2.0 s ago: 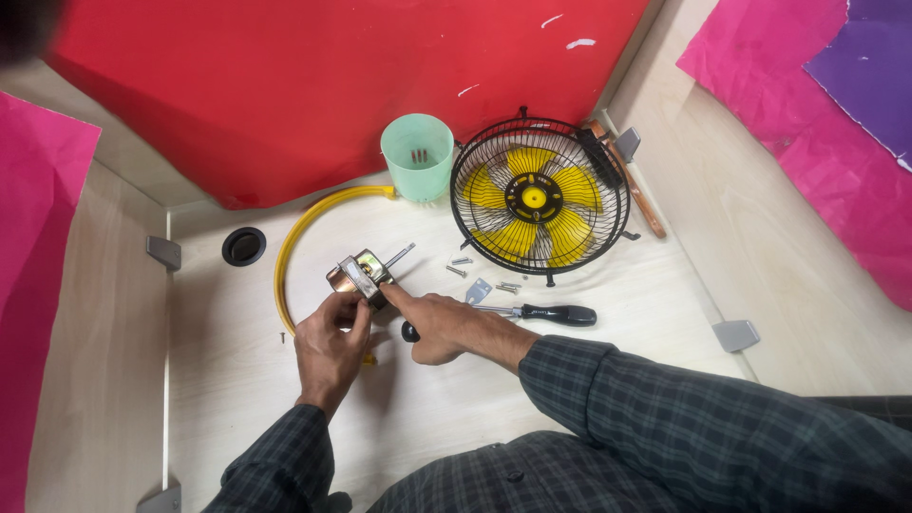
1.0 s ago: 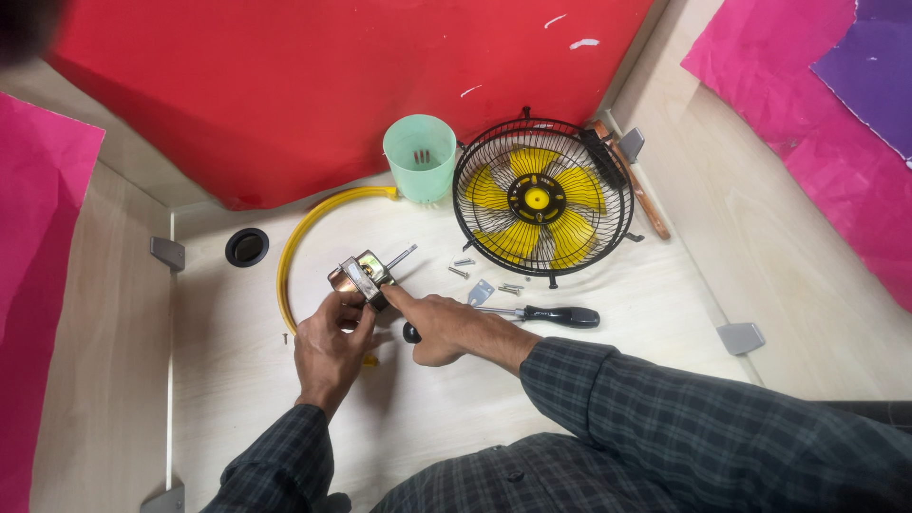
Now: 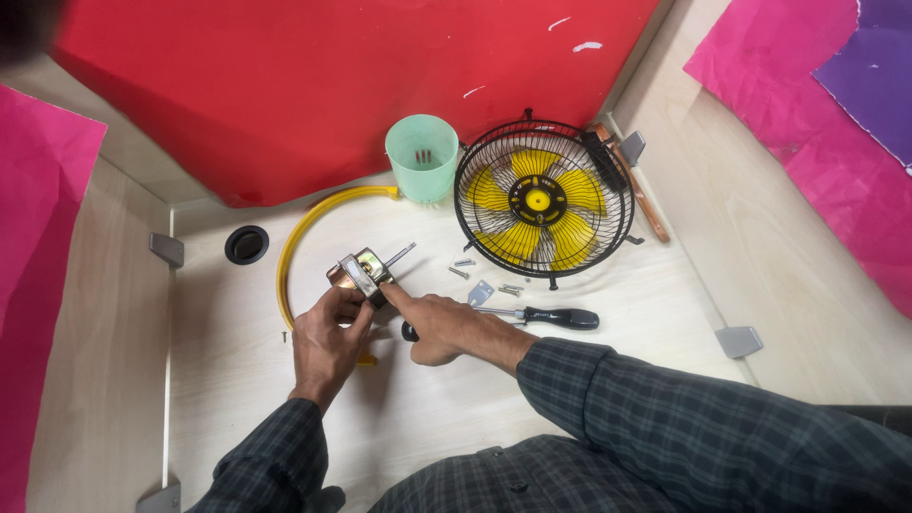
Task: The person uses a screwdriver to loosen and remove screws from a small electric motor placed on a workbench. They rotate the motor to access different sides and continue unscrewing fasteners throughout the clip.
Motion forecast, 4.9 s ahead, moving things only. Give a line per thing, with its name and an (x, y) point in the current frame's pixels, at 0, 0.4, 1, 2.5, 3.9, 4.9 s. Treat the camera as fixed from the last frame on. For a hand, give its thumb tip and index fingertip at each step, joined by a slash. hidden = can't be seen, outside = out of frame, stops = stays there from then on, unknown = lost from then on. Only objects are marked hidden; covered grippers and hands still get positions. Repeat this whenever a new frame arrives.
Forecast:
black-handled screwdriver: (412, 331) (412, 331) (411, 329) (407, 328) (443, 260) (440, 264)
right hand: (431, 349)/(390, 281) (429, 351)/(390, 279) (429, 349)/(391, 279) (426, 346)/(389, 282) (481, 200)/(479, 229) (465, 235)/(473, 243)

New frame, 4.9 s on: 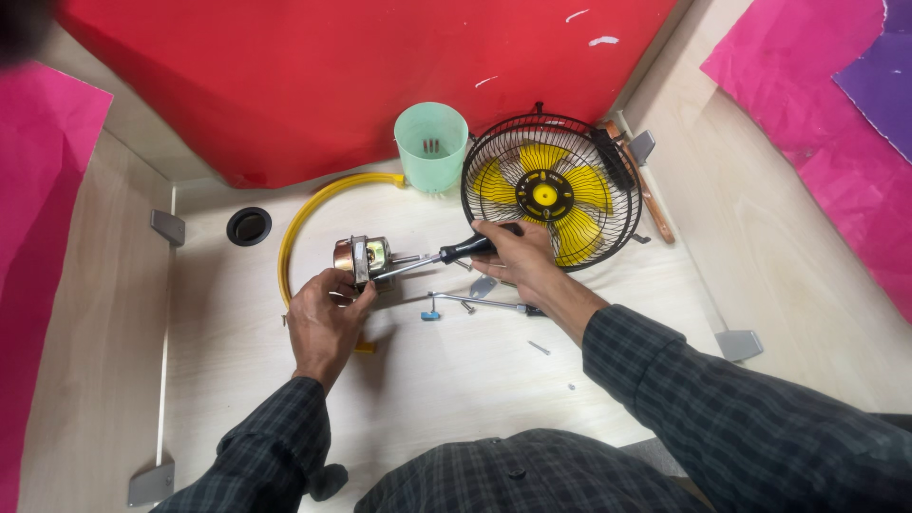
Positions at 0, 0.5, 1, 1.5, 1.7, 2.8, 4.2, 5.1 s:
black-handled screwdriver: (450, 254) (446, 276) (443, 289) (439, 287) (441, 287) (440, 280) (392, 273) (435, 254)
right hand: (477, 226)/(484, 234) (480, 264)/(474, 267) (461, 303)/(457, 291) (453, 297)/(449, 290) (455, 302)/(448, 290) (460, 294)/(448, 272) (406, 313)/(380, 289) (426, 291)/(414, 275)

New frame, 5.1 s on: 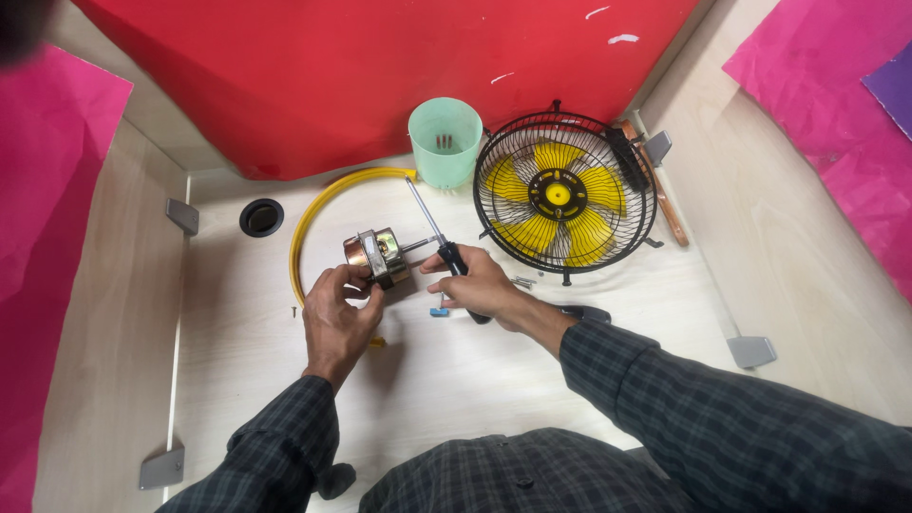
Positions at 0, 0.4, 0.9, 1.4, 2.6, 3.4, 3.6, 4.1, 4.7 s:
black-handled screwdriver: (446, 249) (454, 261) (467, 278) (463, 286) (460, 275) stops
left hand: (378, 290)/(368, 281) (405, 285)/(373, 268) (384, 284)/(361, 266) (381, 288)/(360, 279) stops
right hand: (436, 286)/(425, 270) (456, 290)/(450, 283) (465, 295)/(475, 289) (461, 302)/(467, 291) (478, 287)/(461, 259) (465, 290)/(463, 273) (471, 284)/(457, 269) (471, 289)/(464, 274) (478, 283)/(467, 268)

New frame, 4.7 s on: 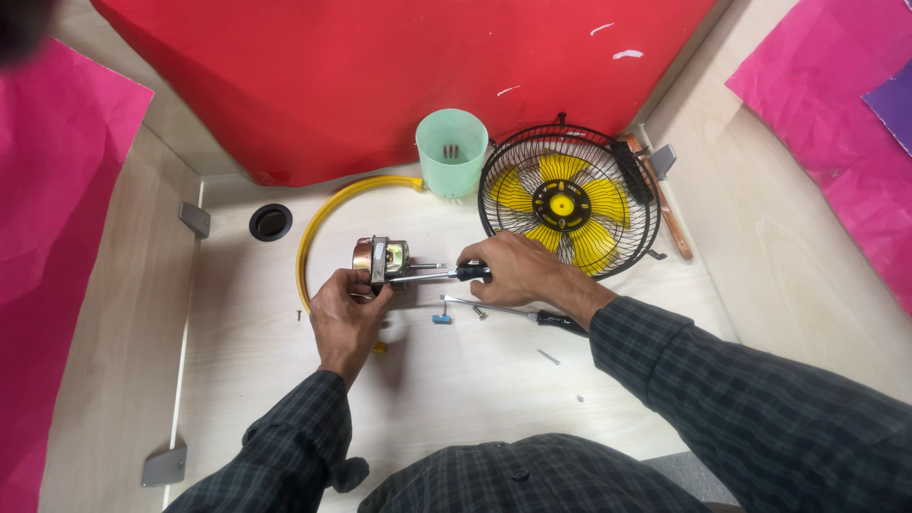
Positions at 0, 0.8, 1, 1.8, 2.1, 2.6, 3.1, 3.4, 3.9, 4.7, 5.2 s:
black-handled screwdriver: (465, 274) (426, 270) (423, 274) (424, 271) (427, 271) (432, 269) (430, 271) (432, 270) (456, 262) (467, 279) (468, 271)
right hand: (484, 287)/(473, 271) (418, 290)/(398, 277) (420, 300)/(400, 277) (423, 298)/(400, 272) (424, 298)/(401, 273) (428, 293)/(403, 276) (426, 297)/(400, 279) (428, 298)/(402, 280) (441, 280)/(449, 286) (486, 296)/(474, 282) (491, 285)/(472, 271)

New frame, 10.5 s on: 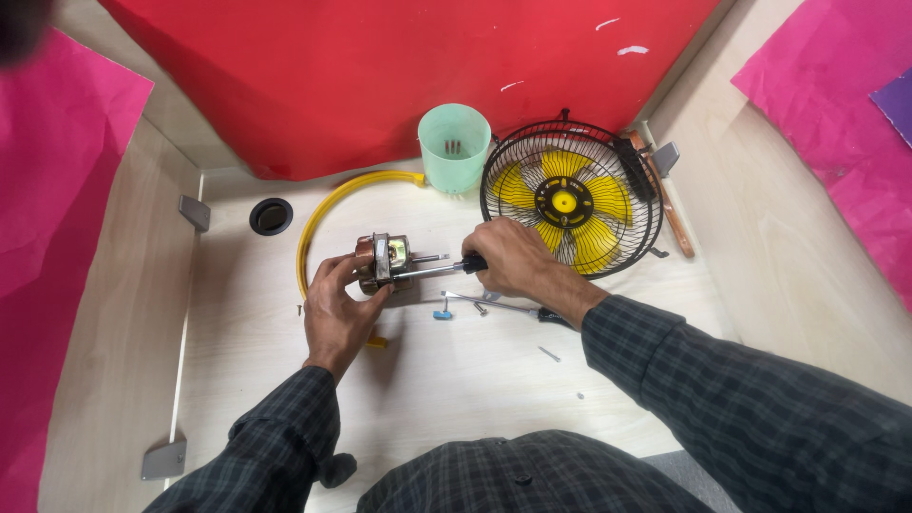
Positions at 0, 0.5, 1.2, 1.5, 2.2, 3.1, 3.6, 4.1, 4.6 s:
black-handled screwdriver: (469, 264) (464, 282) (466, 282) (468, 286) (469, 279) (468, 276) (480, 272) (431, 270) (427, 279)
left hand: (388, 293)/(370, 263) (387, 294)/(366, 262) (390, 296)/(369, 260) (389, 295)/(368, 259) (389, 295)/(368, 260) (391, 295)/(371, 265) (389, 296)/(370, 284) stops
right hand: (488, 269)/(472, 258) (482, 297)/(469, 275) (482, 297)/(464, 278) (487, 298)/(472, 277) (490, 287)/(471, 266) (485, 283)/(471, 272) (483, 304)/(487, 296) (427, 294)/(410, 274) (425, 301)/(401, 273)

